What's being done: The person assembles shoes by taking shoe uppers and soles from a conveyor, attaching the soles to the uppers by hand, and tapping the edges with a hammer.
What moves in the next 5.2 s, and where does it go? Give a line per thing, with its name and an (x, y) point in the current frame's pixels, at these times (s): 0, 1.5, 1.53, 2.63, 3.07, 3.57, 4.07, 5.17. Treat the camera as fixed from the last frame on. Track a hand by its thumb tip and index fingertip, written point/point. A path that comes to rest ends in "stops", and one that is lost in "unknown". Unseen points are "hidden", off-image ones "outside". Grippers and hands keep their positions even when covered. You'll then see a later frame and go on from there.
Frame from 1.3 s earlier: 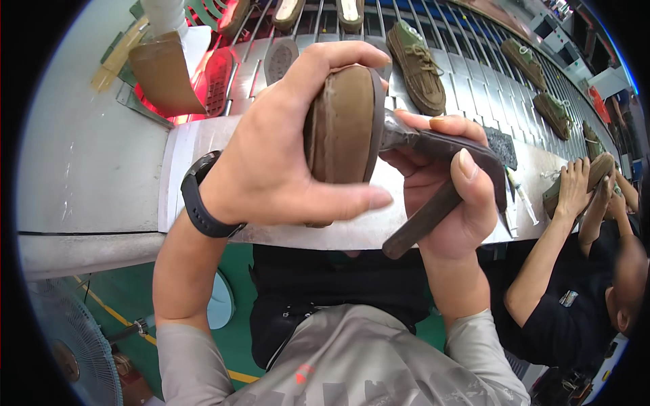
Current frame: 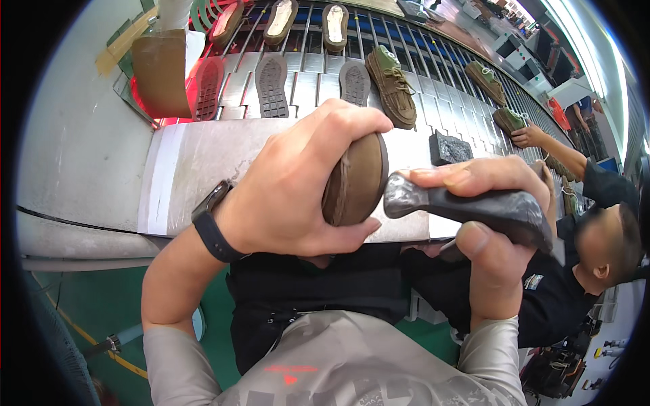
cobbler's hammer: (472, 208) (397, 265) (398, 264) (391, 240) (397, 229) (403, 212) (386, 224) (298, 149)
brown shoe with white string: (353, 178) (305, 220) (305, 220) (294, 216) (289, 219) (289, 217) (278, 219) (268, 215)
left hand: (362, 210)/(390, 118) (307, 250)/(319, 192) (307, 251)/(319, 192) (313, 256)/(315, 196) (310, 246)/(311, 203) (316, 250)/(315, 202) (307, 259)/(273, 172) (305, 245)/(258, 171)
right hand: (462, 247)/(458, 176) (405, 248)/(389, 239) (404, 249)/(388, 240) (356, 250)/(346, 234) (375, 246)/(369, 231) (377, 226)/(372, 212) (368, 232)/(372, 204) (273, 174)/(279, 168)

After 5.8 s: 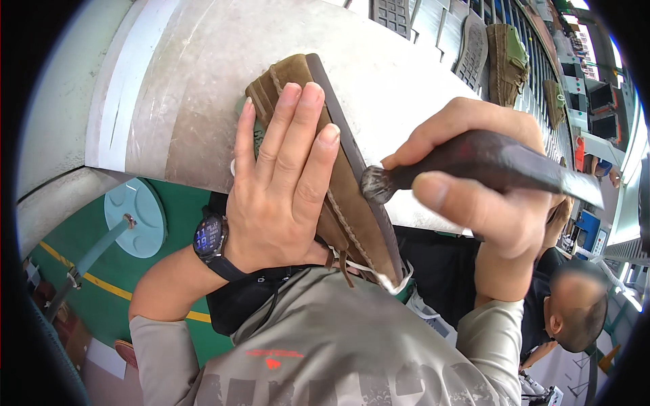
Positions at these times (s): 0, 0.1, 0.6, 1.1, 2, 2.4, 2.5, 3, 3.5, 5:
cobbler's hammer: (482, 162) (490, 180) (490, 233) (258, 213) outside hidden hidden (468, 130) (495, 184) (475, 198)
brown shoe with white string: (330, 173) (332, 173) (335, 172) (320, 170) (323, 163) (327, 166) (321, 170) (333, 159) outside outside
dark brown rubber sole: (470, 51) (470, 51) (470, 51) (470, 51) (470, 51) (470, 51) (470, 51) (470, 51) (470, 51) outside
left hand: (363, 222)/(338, 112) (359, 216)/(334, 110) (344, 195)/(335, 112) (354, 230)/(302, 116) (331, 201)/(309, 118) (343, 214)/(308, 113) (341, 216)/(305, 114) (323, 192)/(382, 150) outside (244, 172)/(221, 128)
right hand: (441, 200)/(417, 156) (433, 219)/(413, 165) (417, 236)/(413, 185) (435, 141)/(412, 121) (361, 107)/(355, 78) (392, 43)/(373, 36) (330, 51)/(327, 46) (412, 75)/(402, 73) (451, 187)/(459, 155) outside

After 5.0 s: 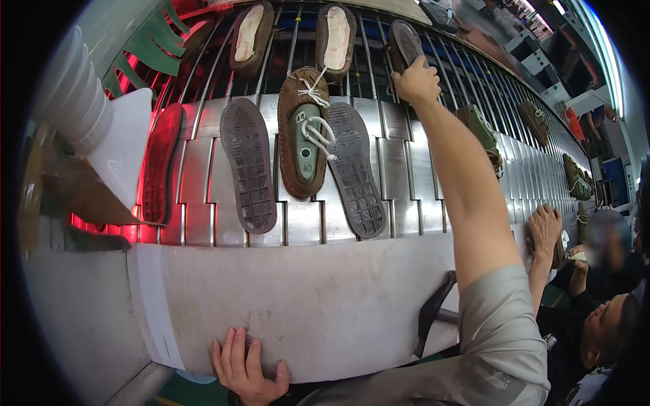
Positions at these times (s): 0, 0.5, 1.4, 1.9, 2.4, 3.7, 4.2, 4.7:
brown shoe upper on green last: (402, 56) (307, 205) outside outside outside outside outside outside
dark brown rubber sole: (408, 46) (345, 145) (412, 404) outside outside outside outside outside
left hand: (278, 360)/(251, 338) (226, 339)/(207, 291) outside outside unknown
right hand: (396, 73)/(425, 58) (336, 236)/(385, 160) outside/(381, 388) outside outside outside outside/(319, 390) outside/(325, 387)

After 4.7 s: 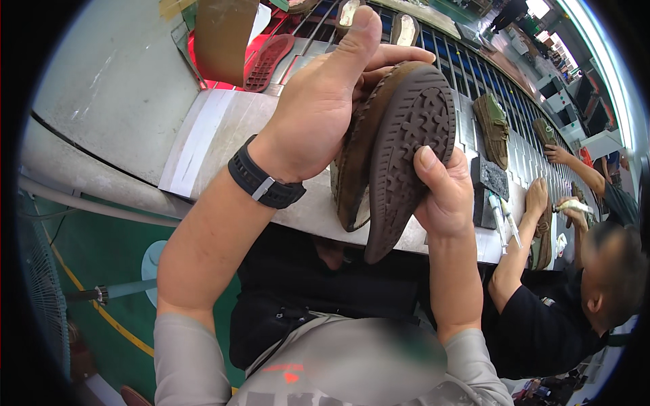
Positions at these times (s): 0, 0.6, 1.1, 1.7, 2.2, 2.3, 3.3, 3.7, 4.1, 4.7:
brown shoe upper on green last: (361, 152) (363, 144) (347, 124) (301, 151) (275, 165) (276, 172) (301, 115) (319, 153) (312, 192) (273, 200)
dark brown rubber sole: (408, 157) (409, 147) (352, 197) (286, 204) (258, 206) (255, 213) (289, 183) (355, 133) (358, 149) (349, 184)
left hand: (350, 6)/(421, 55) (380, 32)/(419, 54) (321, 141)/(358, 88) (248, 157)/(269, 119) (222, 158)/(234, 143) (231, 167)/(231, 148) (249, 51)/(265, 59) (295, 160)/(286, 95) (321, 203)/(318, 158) (248, 213)/(250, 140)
right hand: (422, 149)/(397, 126) (425, 140)/(404, 118) (366, 215)/(355, 189) (299, 219)/(314, 209) (268, 224)/(301, 212) (262, 227)/(297, 217) (295, 193)/(300, 197) (377, 122)/(349, 132) (368, 166)/(341, 173) (309, 229)/(346, 181)

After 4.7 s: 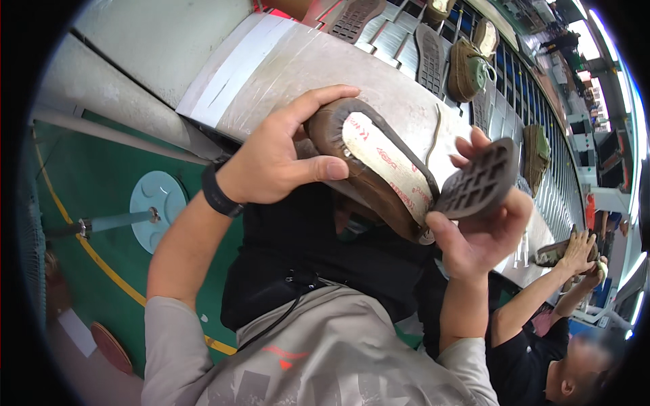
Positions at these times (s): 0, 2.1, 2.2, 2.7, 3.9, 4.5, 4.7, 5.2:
brown shoe upper on green last: (376, 167) (441, 146) (439, 147) (429, 147) (390, 171) (389, 172) (390, 173) (394, 176)
dark brown rubber sole: (475, 185) (477, 142) (476, 139) (462, 144) (419, 172) (419, 175) (419, 175) (418, 181)
left hand: (349, 176)/(356, 91) (533, 42)/(503, 56) (534, 48)/(505, 59) (533, 59)/(486, 53) (439, 98)/(425, 76) (437, 94)/(420, 77) (437, 96)/(420, 77) (438, 94)/(416, 81)
right hand: (419, 212)/(470, 179) (451, 141)/(499, 87) (451, 141)/(497, 91) (447, 148)/(476, 104) (423, 134)/(429, 147) (417, 152)/(426, 145) (416, 151)/(427, 146) (431, 210)/(446, 171)

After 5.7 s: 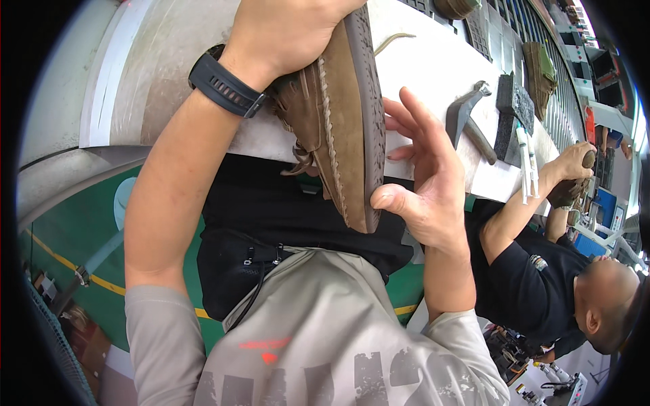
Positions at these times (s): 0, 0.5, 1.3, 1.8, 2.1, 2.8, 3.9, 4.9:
brown shoe upper on green last: (333, 117) (335, 113) (327, 91) hidden outside (611, 106) (302, 96) (323, 85)
dark brown rubber sole: (371, 117) (371, 100) (360, 52) outside (451, 134) (547, 218) (302, 135) (323, 121)
right hand: (365, 207)/(411, 90) (330, 190)/(403, 110) (325, 167)/(377, 67) (380, 72)/outside (426, 126)/(529, 71) (500, 145)/(574, 135) (331, 126)/(339, 109) (346, 126)/(358, 100)

